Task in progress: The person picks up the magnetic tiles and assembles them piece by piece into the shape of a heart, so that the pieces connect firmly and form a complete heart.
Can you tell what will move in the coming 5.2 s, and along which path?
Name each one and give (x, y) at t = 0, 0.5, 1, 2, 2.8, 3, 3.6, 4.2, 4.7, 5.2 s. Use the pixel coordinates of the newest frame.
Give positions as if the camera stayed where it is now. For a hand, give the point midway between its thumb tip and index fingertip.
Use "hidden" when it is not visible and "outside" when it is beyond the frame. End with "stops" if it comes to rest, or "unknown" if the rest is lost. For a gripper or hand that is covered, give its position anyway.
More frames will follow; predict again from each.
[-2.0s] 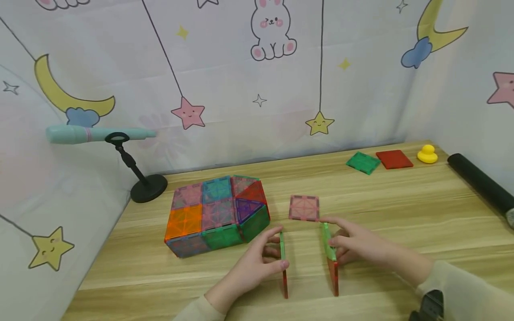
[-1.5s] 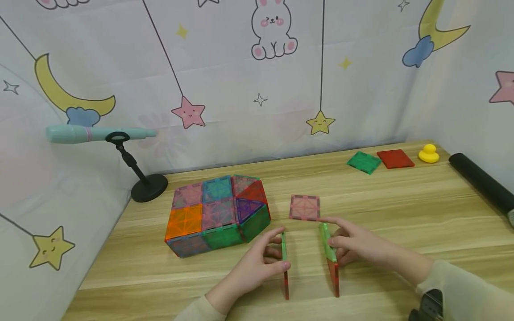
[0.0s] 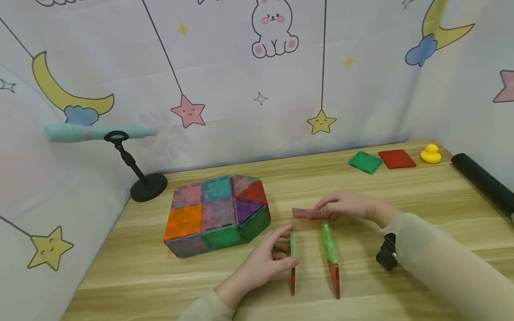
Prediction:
green square magnetic tile: (365, 162) (365, 162) (365, 162) (353, 193) (308, 240) (308, 238) (308, 238) (308, 238) (313, 221) (309, 215)
red square magnetic tile: (397, 159) (397, 159) (397, 159) (397, 159) (397, 159) (397, 159) (397, 158) (367, 179) (364, 189) (354, 191)
trapezoid panel of triangle tiles: (293, 255) (293, 256) (293, 256) (293, 255) (292, 265) (292, 265) (292, 265) (293, 264) (298, 246) (295, 240)
trapezoid panel of triangle tiles: (332, 256) (332, 256) (332, 256) (332, 256) (332, 256) (332, 256) (332, 256) (332, 256) (336, 242) (332, 237)
left hand: (290, 238) (291, 240) (290, 242) (289, 242) (286, 240) (286, 239) (286, 239) (288, 239) (294, 225) (290, 218)
right hand: (313, 211) (319, 205) (357, 177) (350, 193) (310, 233) (322, 205) (378, 171) (363, 187) (362, 191) (355, 188)

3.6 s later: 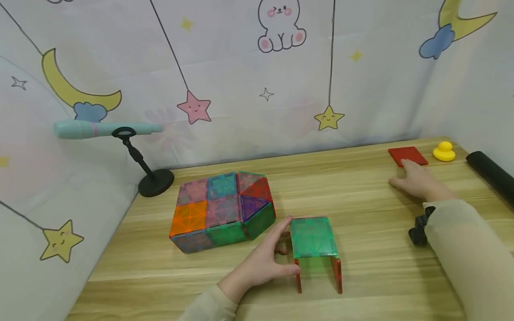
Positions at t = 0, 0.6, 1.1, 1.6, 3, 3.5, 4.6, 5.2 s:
green square magnetic tile: (313, 237) (313, 237) (318, 220) (315, 214) (314, 213) (315, 216) (316, 230) (306, 242)
red square magnetic tile: (408, 156) (375, 178) (371, 188) (361, 190) (318, 249) (320, 252) (301, 262) (281, 265)
trapezoid panel of triangle tiles: (296, 264) (297, 263) (303, 245) (300, 238) hidden hidden hidden hidden
trapezoid panel of triangle tiles: (337, 265) (337, 265) (340, 248) (335, 243) hidden hidden (329, 260) (316, 269)
large multicolored magnetic tile structure: (222, 211) (222, 211) (222, 211) (222, 211) (222, 211) (222, 211) (232, 198) (240, 195)
left hand: (291, 238) (292, 237) (299, 224) (295, 217) (298, 225) (300, 224) (244, 208) (274, 232)
right hand: (387, 170) (371, 186) (370, 189) (363, 187) (327, 231) (324, 224) (315, 226) (308, 232)

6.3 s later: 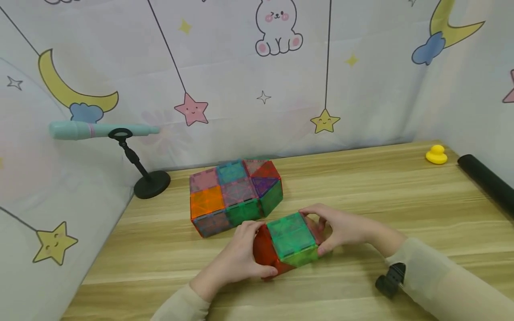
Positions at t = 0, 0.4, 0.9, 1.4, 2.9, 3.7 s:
green square magnetic tile: (292, 235) (289, 234) (288, 234) (284, 244) (242, 244) (282, 239)
red square magnetic tile: (264, 251) (262, 246) (261, 244) (252, 246) (212, 243) (250, 249)
trapezoid panel of triangle tiles: hidden hidden hidden (275, 221) (234, 223) (268, 222)
large multicolored magnetic tile structure: (237, 196) (237, 196) (237, 196) (237, 196) (237, 196) (252, 194)
left hand: (267, 242) (265, 239) (262, 239) (255, 230) (207, 224) (203, 191)
right hand: (302, 229) (299, 227) (297, 219) (291, 227) (260, 221) (287, 223)

